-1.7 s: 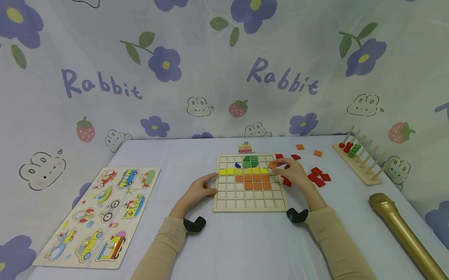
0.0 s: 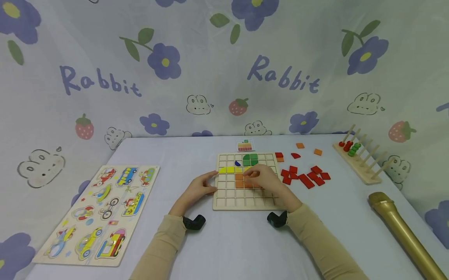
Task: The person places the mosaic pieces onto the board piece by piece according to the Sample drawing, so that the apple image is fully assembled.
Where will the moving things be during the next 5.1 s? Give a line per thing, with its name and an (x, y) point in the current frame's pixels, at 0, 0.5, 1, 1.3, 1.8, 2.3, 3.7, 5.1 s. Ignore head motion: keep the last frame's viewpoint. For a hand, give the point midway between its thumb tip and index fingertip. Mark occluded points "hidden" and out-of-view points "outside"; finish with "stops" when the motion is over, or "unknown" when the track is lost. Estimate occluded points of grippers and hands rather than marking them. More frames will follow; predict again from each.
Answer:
orange square mosaic tile: (280, 159) (280, 159) (280, 159) (280, 159) (280, 159) (254, 163) (230, 177) (230, 177)
right hand: (240, 180) (273, 164) (279, 160) (278, 159) (278, 159) (250, 165) (225, 179) (311, 149)

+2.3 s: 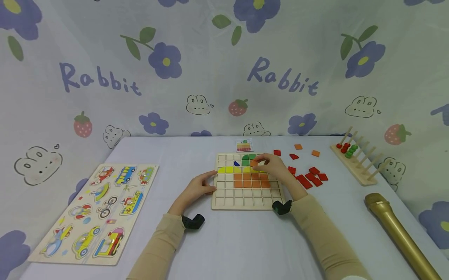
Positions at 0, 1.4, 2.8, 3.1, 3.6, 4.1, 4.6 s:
orange square mosaic tile: (254, 163) (229, 177) stops
orange square mosaic tile: (316, 153) (316, 153) hidden (315, 154) (313, 156) (288, 153) (238, 171)
right hand: (250, 165) (224, 179) (310, 150) (314, 153) (310, 154) (282, 152) (233, 170)

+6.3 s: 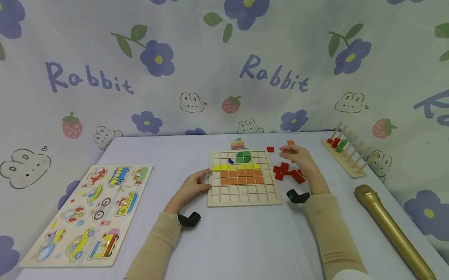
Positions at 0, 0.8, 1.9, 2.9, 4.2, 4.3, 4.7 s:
orange square mosaic tile: hidden hidden (292, 151) (226, 168) (216, 175) stops
right hand: (277, 152) (307, 166) (293, 150) (224, 166) (212, 172) (214, 169) (245, 151)

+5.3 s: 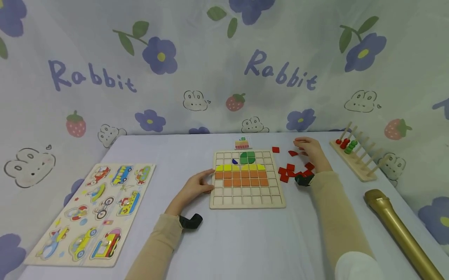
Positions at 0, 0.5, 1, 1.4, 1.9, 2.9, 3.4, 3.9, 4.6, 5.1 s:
orange square mosaic tile: (297, 143) (297, 142) (299, 145) (298, 144) (266, 144) (219, 181) stops
right hand: (293, 141) (297, 143) (298, 146) (298, 142) (264, 143) (214, 180) (216, 181) (250, 162) (321, 168) (321, 174)

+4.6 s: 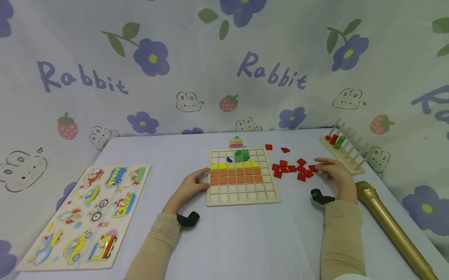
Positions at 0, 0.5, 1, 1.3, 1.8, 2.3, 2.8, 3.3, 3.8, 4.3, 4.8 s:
red square mosaic tile: (314, 168) (314, 169) (315, 160) (305, 153) (254, 158) (219, 183) (214, 188) stops
right hand: (313, 164) (313, 170) (313, 160) (305, 151) (254, 157) (216, 181) (211, 188) (210, 190) (232, 172) (286, 164) (291, 170)

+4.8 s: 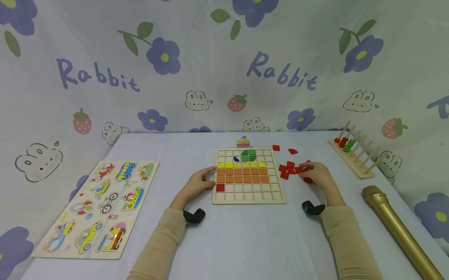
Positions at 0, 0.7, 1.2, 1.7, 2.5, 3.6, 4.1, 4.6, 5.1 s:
red square mosaic tile: (299, 170) (298, 165) (270, 165) (235, 180) (229, 188) stops
red square mosaic tile: (315, 175) (315, 175) (315, 175) (315, 175) (315, 175) (315, 175) (315, 171) (318, 164) (284, 161)
right hand: (298, 171) (296, 165) (269, 164) (233, 177) (226, 188) (316, 161) (315, 172) (315, 166) (283, 161)

